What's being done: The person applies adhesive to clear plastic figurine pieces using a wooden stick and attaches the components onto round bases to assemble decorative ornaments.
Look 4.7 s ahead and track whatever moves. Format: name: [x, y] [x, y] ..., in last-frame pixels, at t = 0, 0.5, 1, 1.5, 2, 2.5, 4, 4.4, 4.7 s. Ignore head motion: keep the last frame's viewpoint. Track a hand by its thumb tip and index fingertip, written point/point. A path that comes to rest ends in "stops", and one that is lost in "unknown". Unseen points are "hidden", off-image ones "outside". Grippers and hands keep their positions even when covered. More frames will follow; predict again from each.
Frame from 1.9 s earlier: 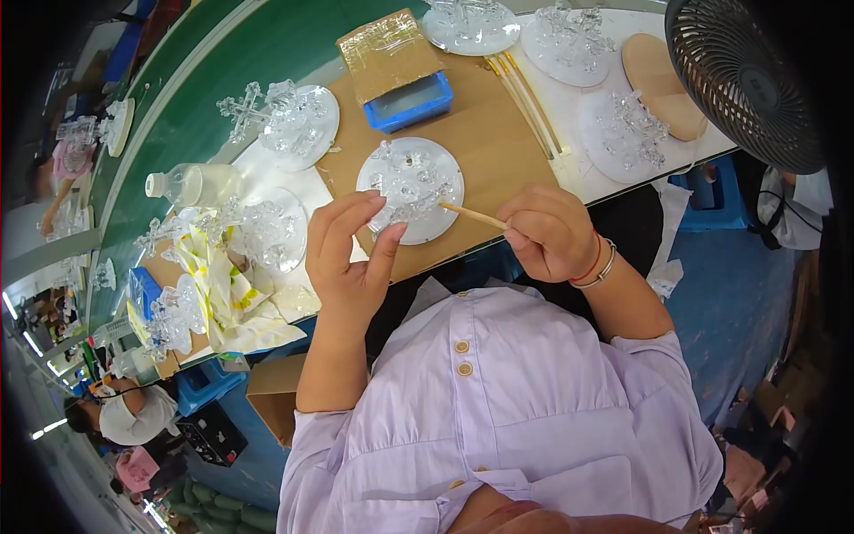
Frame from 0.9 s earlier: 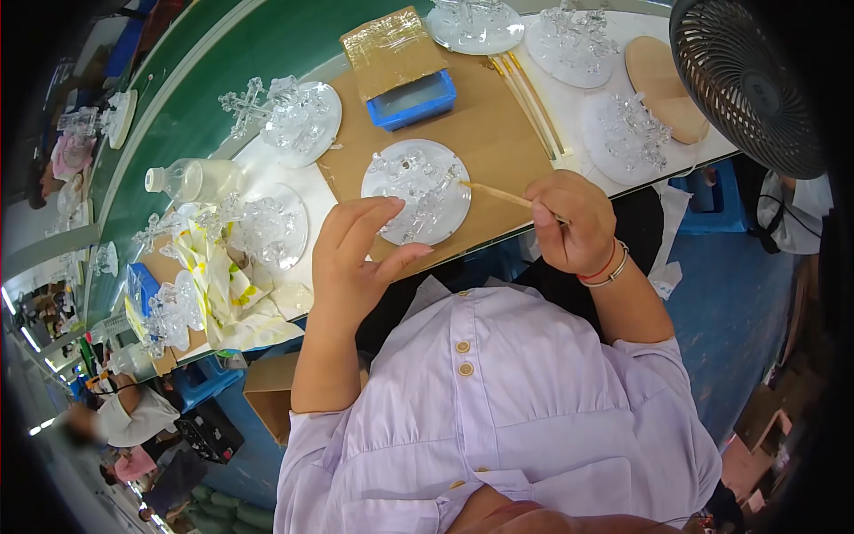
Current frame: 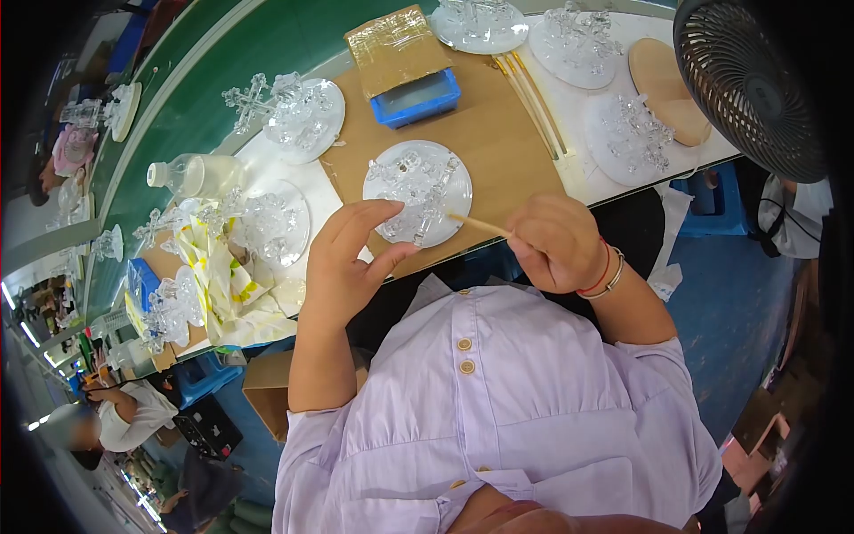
wooden glue brush: [487, 227] [489, 70] [485, 77] [489, 169] [483, 163] [486, 176] [500, 209] [493, 229] [488, 225]
clear cross ornament on round white base: [418, 192] [405, 191] [398, 188] [400, 190] [401, 190] [403, 193] [411, 199] stops
left hand: [412, 249]/[397, 208] [416, 229]/[398, 213] [402, 229]/[383, 206] [393, 230]/[383, 213] [391, 229]/[382, 213] [400, 231]/[390, 217] [406, 232]/[395, 221] [412, 236]/[401, 224] [412, 239]/[400, 223]
right hand: [522, 226]/[525, 226] [522, 51]/[527, 52] [522, 61]/[526, 62] [515, 161]/[518, 162] [506, 156]/[510, 154] [509, 168]/[511, 166] [521, 203]/[524, 206] [515, 224]/[520, 226] [503, 220]/[506, 221]

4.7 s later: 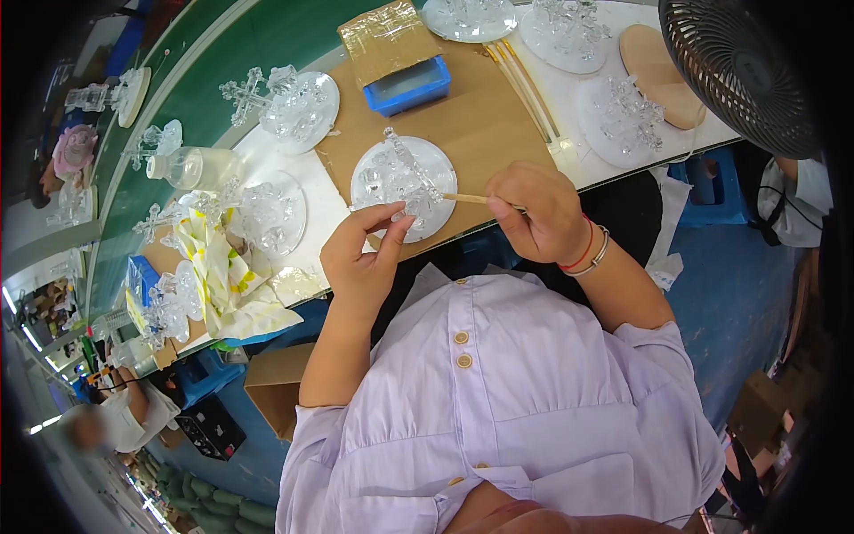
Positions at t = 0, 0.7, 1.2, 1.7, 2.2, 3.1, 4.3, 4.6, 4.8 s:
wooden glue brush: [478, 200] [501, 155] [505, 166] [501, 173] [503, 195] [615, 71] [559, 2] outside [564, 28]
clear cross ornament on round white base: [404, 187] [412, 180] [416, 178] [416, 179] [417, 179] [325, 2] outside [143, 84] [329, 210]
left hand: [404, 220]/[393, 205] [423, 200]/[416, 199] [427, 200]/[422, 196] [424, 202]/[422, 195] [419, 202]/[412, 187] outside outside unknown
right hand: [493, 195]/[496, 195] [522, 152]/[526, 149] [525, 160]/[528, 158] [522, 174]/[524, 173] [523, 190]/[527, 190] [724, 210]/[722, 178] [683, 112]/[670, 84] [716, 142]/[711, 103] [649, 129]/[663, 95]

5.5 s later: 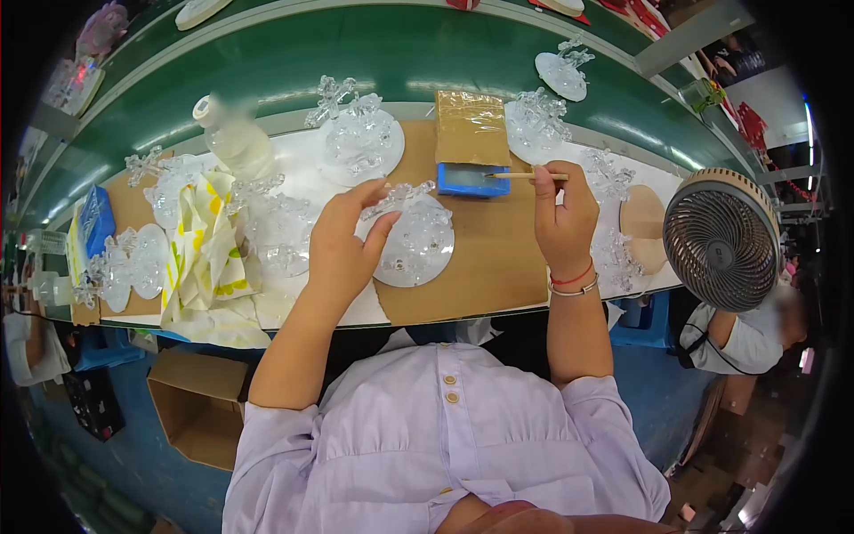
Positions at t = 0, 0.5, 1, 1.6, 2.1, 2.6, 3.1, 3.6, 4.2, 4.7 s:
wooden glue brush: [526, 175] [519, 168] [516, 162] [537, 175] [551, 233] [486, 278] [454, 280] [443, 265] stops
clear cross ornament on round white base: [408, 236] [405, 228] [399, 224] [399, 224] [396, 226] [408, 227] [409, 223] [400, 223] [381, 229] [378, 235]
left hand: [393, 211]/[383, 179] [382, 196]/[378, 178] [378, 203]/[372, 190] [384, 208]/[372, 192] [384, 206]/[372, 192] [384, 205]/[375, 191] [382, 205]/[372, 193] [382, 204]/[374, 193] [388, 205]/[371, 196] [389, 207]/[373, 200]
right hand: [540, 170]/[544, 169] [532, 157]/[539, 161] [535, 144]/[540, 153] [587, 161]/[579, 173] [627, 237]/[611, 236] [508, 294]/[517, 275] [459, 310]/[476, 297] [457, 285]/[463, 282] [459, 291]/[472, 273] [475, 286]/[483, 271]

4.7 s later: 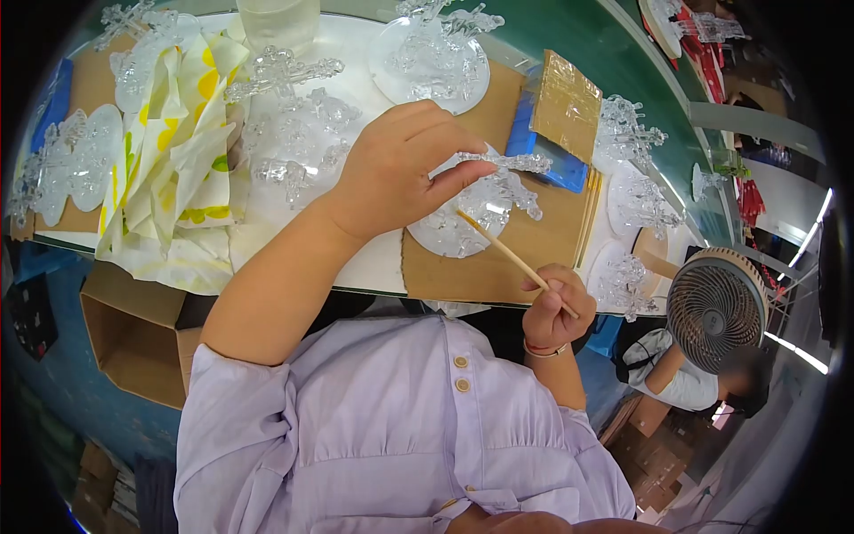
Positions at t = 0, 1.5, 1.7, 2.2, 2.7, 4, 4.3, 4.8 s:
wooden glue brush: [515, 260] [518, 253] [507, 252] [479, 235] [480, 243] [524, 215] [549, 203] [560, 208]
clear cross ornament on round white base: [463, 200] [457, 203] [455, 202] [454, 202] [458, 204] [486, 204] [491, 205] [501, 206]
right hand: [549, 297]/[554, 279] [555, 290]/[560, 270] [540, 284]/[548, 265] [498, 261]/[509, 259] [499, 269]/[507, 265] [519, 216]/[536, 216] [550, 196]/[561, 197] [562, 202]/[571, 202]

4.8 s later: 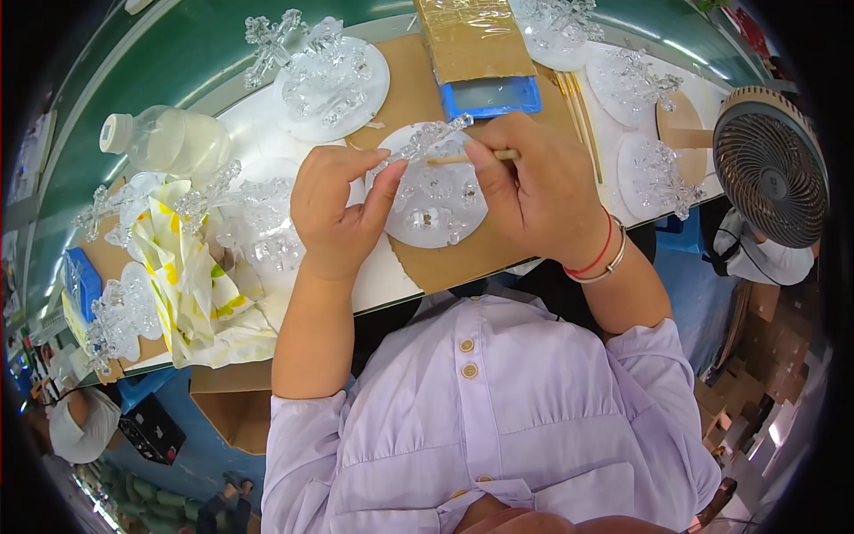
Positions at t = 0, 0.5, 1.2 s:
wooden glue brush: [470, 158] [515, 205] [481, 202]
right hand: [469, 150]/[479, 144] [532, 214]/[542, 213] [497, 236]/[514, 232]

